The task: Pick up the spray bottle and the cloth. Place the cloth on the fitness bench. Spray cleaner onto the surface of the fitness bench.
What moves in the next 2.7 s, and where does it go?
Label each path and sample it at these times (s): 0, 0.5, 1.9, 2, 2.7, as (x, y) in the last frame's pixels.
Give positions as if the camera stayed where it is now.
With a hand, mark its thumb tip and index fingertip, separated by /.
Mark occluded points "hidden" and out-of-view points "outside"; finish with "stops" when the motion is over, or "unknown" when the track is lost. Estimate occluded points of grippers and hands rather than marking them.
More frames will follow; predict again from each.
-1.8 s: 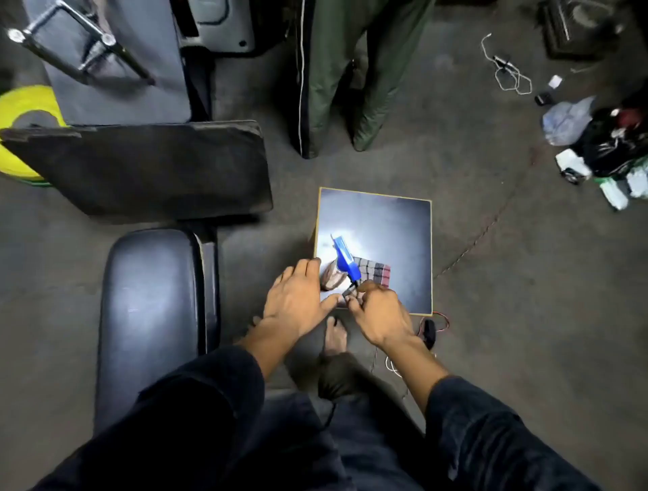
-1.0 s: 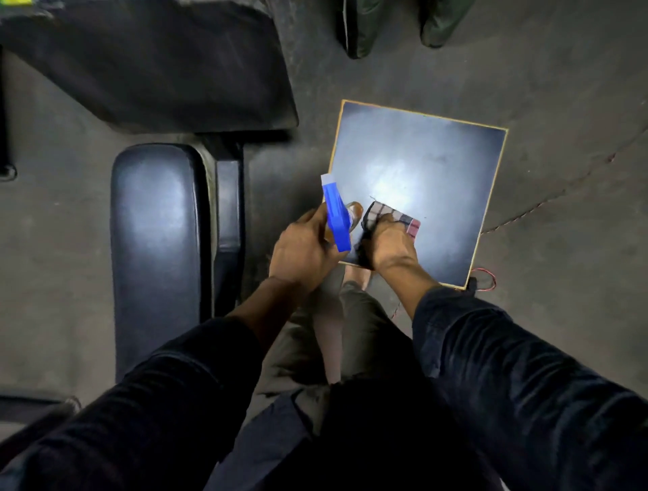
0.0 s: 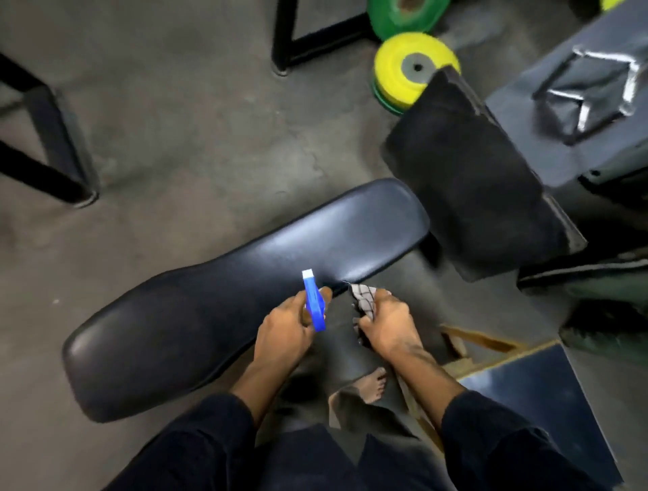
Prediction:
spray bottle with blue trigger head: (317, 303) (226, 291) (340, 263) (341, 265) (355, 269)
checkered cloth: (364, 302) (259, 271) (250, 282) stops
left hand: (329, 299)/(316, 309) (235, 283)/(233, 292) (341, 273)/(327, 278) (331, 274)/(320, 270) (335, 239)/(327, 216)
right hand: (360, 322)/(371, 309) (265, 282)/(271, 265) (321, 246)/(336, 251) (328, 249)/(341, 254) (343, 239)/(353, 256)

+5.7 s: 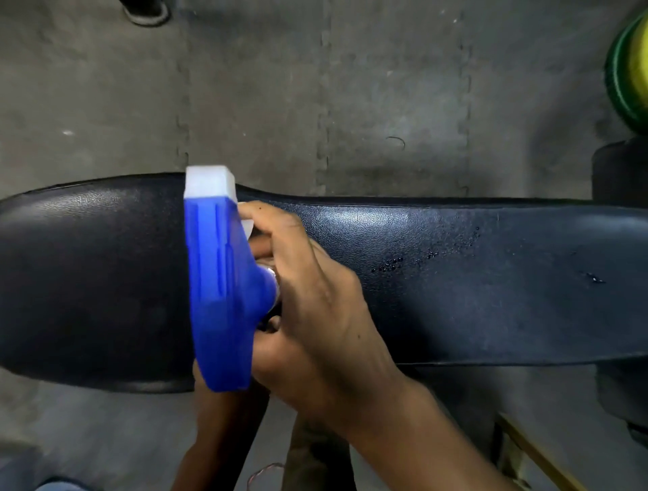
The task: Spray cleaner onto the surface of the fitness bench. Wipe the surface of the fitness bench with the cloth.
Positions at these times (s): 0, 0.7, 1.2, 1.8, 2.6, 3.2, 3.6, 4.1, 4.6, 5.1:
spray bottle with blue trigger head: (263, 286) (246, 274) (208, 259) stops
checkered cloth: hidden hidden (312, 351) (484, 326) (608, 271) (599, 269) (647, 233) outside (622, 287) (491, 301)
right hand: (222, 316)/(249, 206) (230, 320)/(268, 217) (336, 333)/(355, 254) (482, 372)/(446, 308) (574, 289)/(581, 269) (585, 265)/(605, 244) (626, 229)/outside (634, 227)/outside (594, 299)/(627, 265) (474, 338)/(486, 276)

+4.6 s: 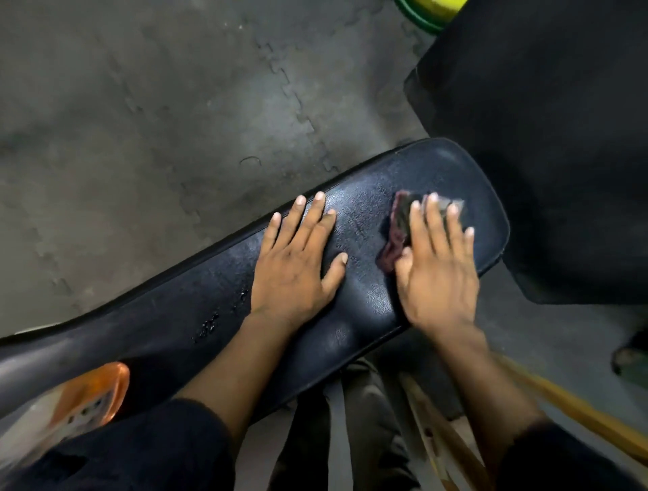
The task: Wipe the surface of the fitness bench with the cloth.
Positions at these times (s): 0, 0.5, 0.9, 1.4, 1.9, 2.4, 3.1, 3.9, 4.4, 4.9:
checkered cloth: (420, 231) (317, 309) (290, 239) (307, 258) (304, 311) (236, 354) (226, 393) (215, 397) (183, 407) (177, 361)
left hand: (339, 253)/(326, 209) (234, 323)/(208, 277) (234, 324)/(207, 279) (229, 329)/(210, 280) (222, 395)/(197, 349) (191, 470)/(169, 425) (81, 446)/(54, 417) (90, 435)/(45, 417) (89, 435)/(13, 425) (93, 434)/(16, 421)
right hand: (406, 253)/(420, 205) (319, 351)/(303, 287) (270, 259)/(277, 203) (301, 285)/(295, 226) (314, 353)/(284, 296) (248, 401)/(203, 356) (247, 437)/(198, 395) (217, 423)/(192, 375) (180, 423)/(169, 369) (166, 362)/(178, 309)

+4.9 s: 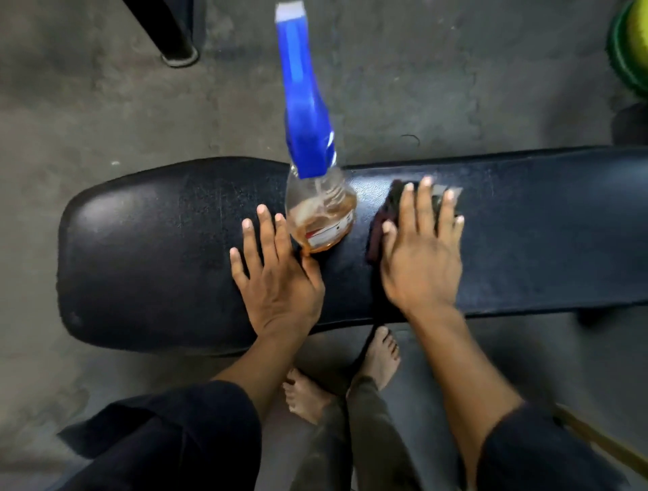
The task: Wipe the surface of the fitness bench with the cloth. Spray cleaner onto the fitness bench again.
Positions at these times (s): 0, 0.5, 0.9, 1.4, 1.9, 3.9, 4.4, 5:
spray bottle with blue trigger head: (318, 184) (318, 184) (318, 184) (310, 182) (257, 379) (394, 274) (464, 260) (531, 246)
checkered cloth: (413, 223) (410, 230) (393, 231) (348, 238) (348, 238) (348, 238) (407, 233) (409, 232)
left hand: (304, 257)/(268, 213) (301, 257)/(271, 225) (301, 257)/(270, 224) (302, 266)/(274, 220) (199, 271)/(175, 234) (327, 271)/(307, 200) (452, 247)/(446, 197) (434, 247)/(426, 206)
right hand: (393, 225)/(415, 189) (389, 237)/(401, 198) (373, 241)/(383, 200) (234, 184)/(286, 92) (187, 329)/(218, 327) (320, 229)/(334, 203) unknown

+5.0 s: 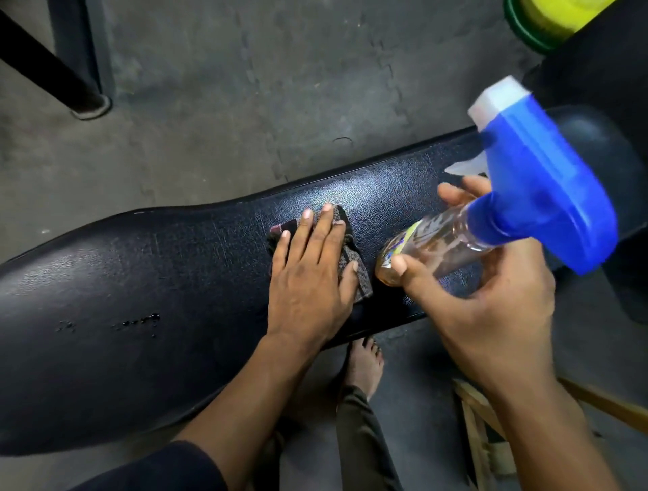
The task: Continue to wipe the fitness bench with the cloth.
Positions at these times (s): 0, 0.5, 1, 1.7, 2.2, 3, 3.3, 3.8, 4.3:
spray bottle with blue trigger head: (461, 231) (485, 243) stops
checkered cloth: (319, 253) (315, 258) (237, 276) (124, 326) (71, 367) (140, 333) (118, 230) (178, 304) (139, 369)
left hand: (351, 261)/(337, 220) (341, 274)/(330, 228) (253, 296)/(253, 248) (104, 366)/(70, 305) (7, 326)/outside (13, 324)/outside (19, 326)/outside (15, 327)/outside (12, 327)/outside
right hand: (400, 254)/(453, 216) (387, 345)/(467, 278) (262, 298)/(253, 256) (135, 328)/(147, 273) (80, 398)/(80, 338) (134, 343)/(147, 288) (99, 233)/(126, 192) (167, 309)/(191, 266) (136, 381)/(145, 325)

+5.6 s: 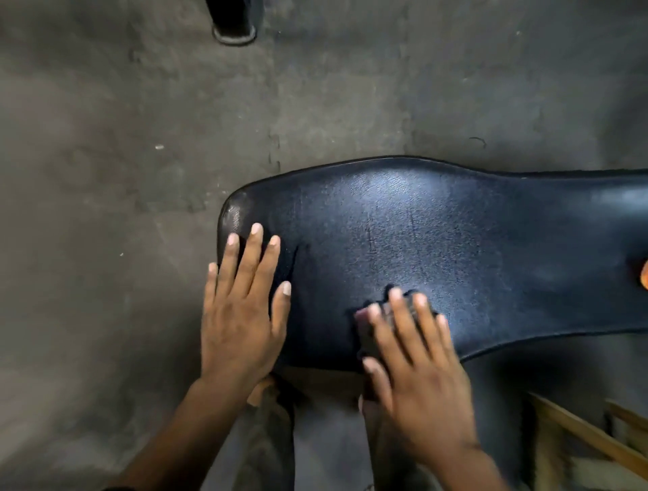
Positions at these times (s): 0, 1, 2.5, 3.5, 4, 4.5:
checkered cloth: (395, 339) (269, 221) (340, 275) (276, 277) (315, 267) (340, 279)
left hand: (282, 284)/(270, 238) (281, 309)/(225, 255) (294, 317)/(226, 255) (247, 235)/(254, 192) (245, 240)/(244, 197) (250, 271)/(241, 217)
right hand: (370, 354)/(378, 304) (236, 229)/(238, 185) (321, 287)/(328, 236) (242, 294)/(268, 241) (290, 273)/(322, 225) (314, 293)/(323, 240)

